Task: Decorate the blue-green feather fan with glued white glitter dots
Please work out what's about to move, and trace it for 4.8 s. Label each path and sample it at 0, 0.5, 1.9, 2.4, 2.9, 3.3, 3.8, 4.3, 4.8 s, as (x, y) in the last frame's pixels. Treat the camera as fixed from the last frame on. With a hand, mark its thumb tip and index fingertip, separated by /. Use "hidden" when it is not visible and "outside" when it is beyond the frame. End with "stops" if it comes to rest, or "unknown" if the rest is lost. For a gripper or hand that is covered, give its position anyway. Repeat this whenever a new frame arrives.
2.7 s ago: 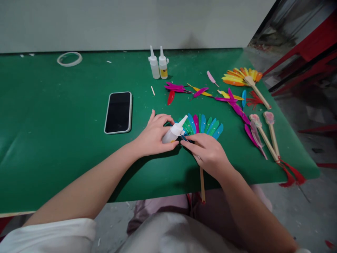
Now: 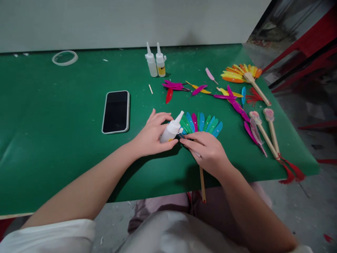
translucent glue bottle with yellow label: (171, 130) (171, 130) (173, 131) (173, 130) (159, 118) (135, 110) (141, 115) (144, 114) (146, 116)
pink tweezers: (190, 145) (191, 146) (191, 146) (193, 149) (203, 141) (212, 135) (204, 113) (176, 133) (171, 137)
left hand: (177, 141)/(177, 133) (177, 141)/(176, 133) (177, 142)/(176, 134) (177, 142)/(175, 134) (169, 128)/(168, 122) (147, 112)/(141, 112) (147, 117)/(142, 116) (147, 118)/(145, 113) (149, 118)/(145, 117)
right hand: (190, 144)/(180, 142) (189, 143)/(180, 141) (189, 145)/(180, 143) (189, 146)/(182, 143) (197, 138)/(191, 136) (203, 133)/(199, 129) (195, 111)/(193, 106) (170, 135)/(163, 131) (168, 138)/(162, 138)

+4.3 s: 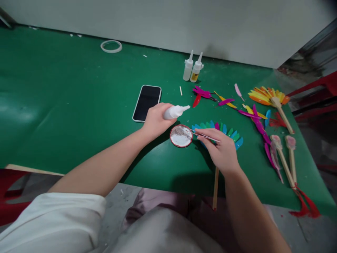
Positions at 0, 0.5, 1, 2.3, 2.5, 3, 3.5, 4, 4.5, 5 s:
translucent glue bottle with yellow label: (174, 112) (176, 114) (175, 112) (173, 112) (176, 114) (177, 117) (181, 125) (181, 127) (187, 99) (241, 40)
pink tweezers: (205, 136) (199, 139) (205, 134) (199, 136) (199, 135) (205, 134) (208, 133) (216, 130) (284, 132) outside
left hand: (177, 116)/(175, 111) (179, 117)/(175, 115) (179, 115)/(176, 111) (183, 115)/(175, 115) (184, 118)/(178, 116) (185, 122)/(181, 118) (187, 132)/(184, 128) (178, 130)/(180, 127) (186, 112)/(186, 97) unknown
right hand: (198, 136)/(193, 132) (195, 139)/(190, 137) (201, 133)/(197, 130) (196, 136)/(192, 134) (195, 136)/(191, 134) (200, 133)/(195, 132) (202, 132)/(199, 130) (211, 129)/(208, 127) (275, 128)/(273, 122) outside

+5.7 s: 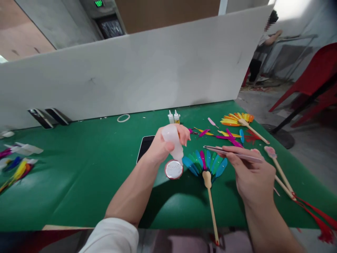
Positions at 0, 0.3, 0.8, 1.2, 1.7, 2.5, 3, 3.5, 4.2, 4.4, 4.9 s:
translucent glue bottle with yellow label: (173, 142) (165, 153) (167, 142) (169, 146) (162, 123) (159, 121) (159, 123) (157, 121) (159, 122) stops
pink tweezers: (233, 154) (239, 153) (230, 151) (230, 149) (228, 151) (222, 151) stops
left hand: (168, 150)/(180, 146) (139, 174)/(171, 156) (189, 154)/(182, 151) (194, 157)/(187, 152) (176, 122)/(170, 125) (172, 121)/(167, 121) (171, 120)/(167, 114) (171, 119)/(165, 117) (173, 120)/(168, 117) stops
right hand: (226, 153)/(225, 148) (230, 150)/(229, 146) (224, 150)/(223, 146) (223, 149)/(222, 145) (221, 150)/(220, 146) (216, 151)/(216, 147) (216, 151)/(215, 147) stops

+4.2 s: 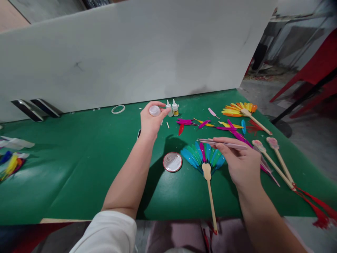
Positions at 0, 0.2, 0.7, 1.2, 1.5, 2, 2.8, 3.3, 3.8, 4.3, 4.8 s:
translucent glue bottle with yellow label: (155, 112) (156, 113) (157, 113) (158, 112) (158, 112) (158, 113) (158, 113) (157, 119) (154, 121) (154, 130) (154, 131)
pink tweezers: (222, 144) (222, 144) (222, 144) (222, 144) (221, 144) (221, 144) (220, 145) (220, 145) (217, 149) (206, 161) (202, 163)
left hand: (171, 110)/(165, 106) (170, 108)/(164, 105) (171, 110)/(165, 108) (173, 111)/(168, 106) (173, 112)/(167, 106) (172, 112)/(167, 107) (172, 108)/(166, 113) (156, 98)/(157, 110) (136, 93)/(154, 109) (129, 94)/(154, 118) (130, 96)/(156, 121)
right hand: (216, 143)/(214, 140) (216, 143)/(214, 140) (216, 143)/(214, 140) (216, 143)/(214, 140) (215, 143)/(213, 140) (215, 144)/(213, 141) (214, 144)/(212, 141) (213, 145)/(212, 141) (210, 149)/(208, 145) (198, 161)/(194, 159) (194, 162)/(189, 161)

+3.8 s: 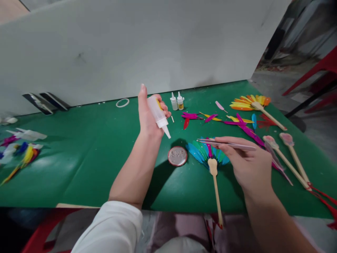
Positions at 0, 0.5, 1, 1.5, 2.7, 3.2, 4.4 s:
translucent glue bottle with yellow label: (158, 114) (158, 123) stops
pink tweezers: (226, 144) (215, 157) (210, 158) stops
left hand: (139, 82)/(158, 100) (132, 83)/(159, 110) (132, 85)/(161, 113) (142, 89)/(164, 113) (137, 87)/(166, 114) (146, 91)/(165, 113) (146, 91)/(165, 112)
right hand: (218, 144)/(216, 139) (205, 156)/(201, 154) (201, 157)/(196, 155) (200, 157)/(195, 155) stops

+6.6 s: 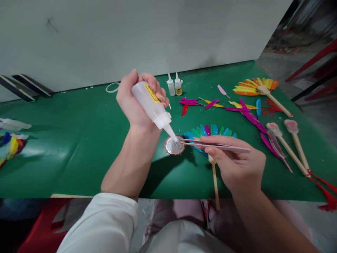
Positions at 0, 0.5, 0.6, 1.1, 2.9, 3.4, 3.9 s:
translucent glue bottle with yellow label: (152, 105) (150, 107) (150, 107) (150, 106) (171, 113) (174, 109) (173, 110)
pink tweezers: (214, 145) (213, 147) (213, 147) (214, 147) hidden (215, 132) (212, 141)
left hand: (134, 68)/(151, 90) (129, 67)/(149, 92) (128, 67)/(149, 92) (126, 67)/(144, 90) (164, 95)/(168, 107) (171, 107)/(173, 101) (179, 114)/(175, 113)

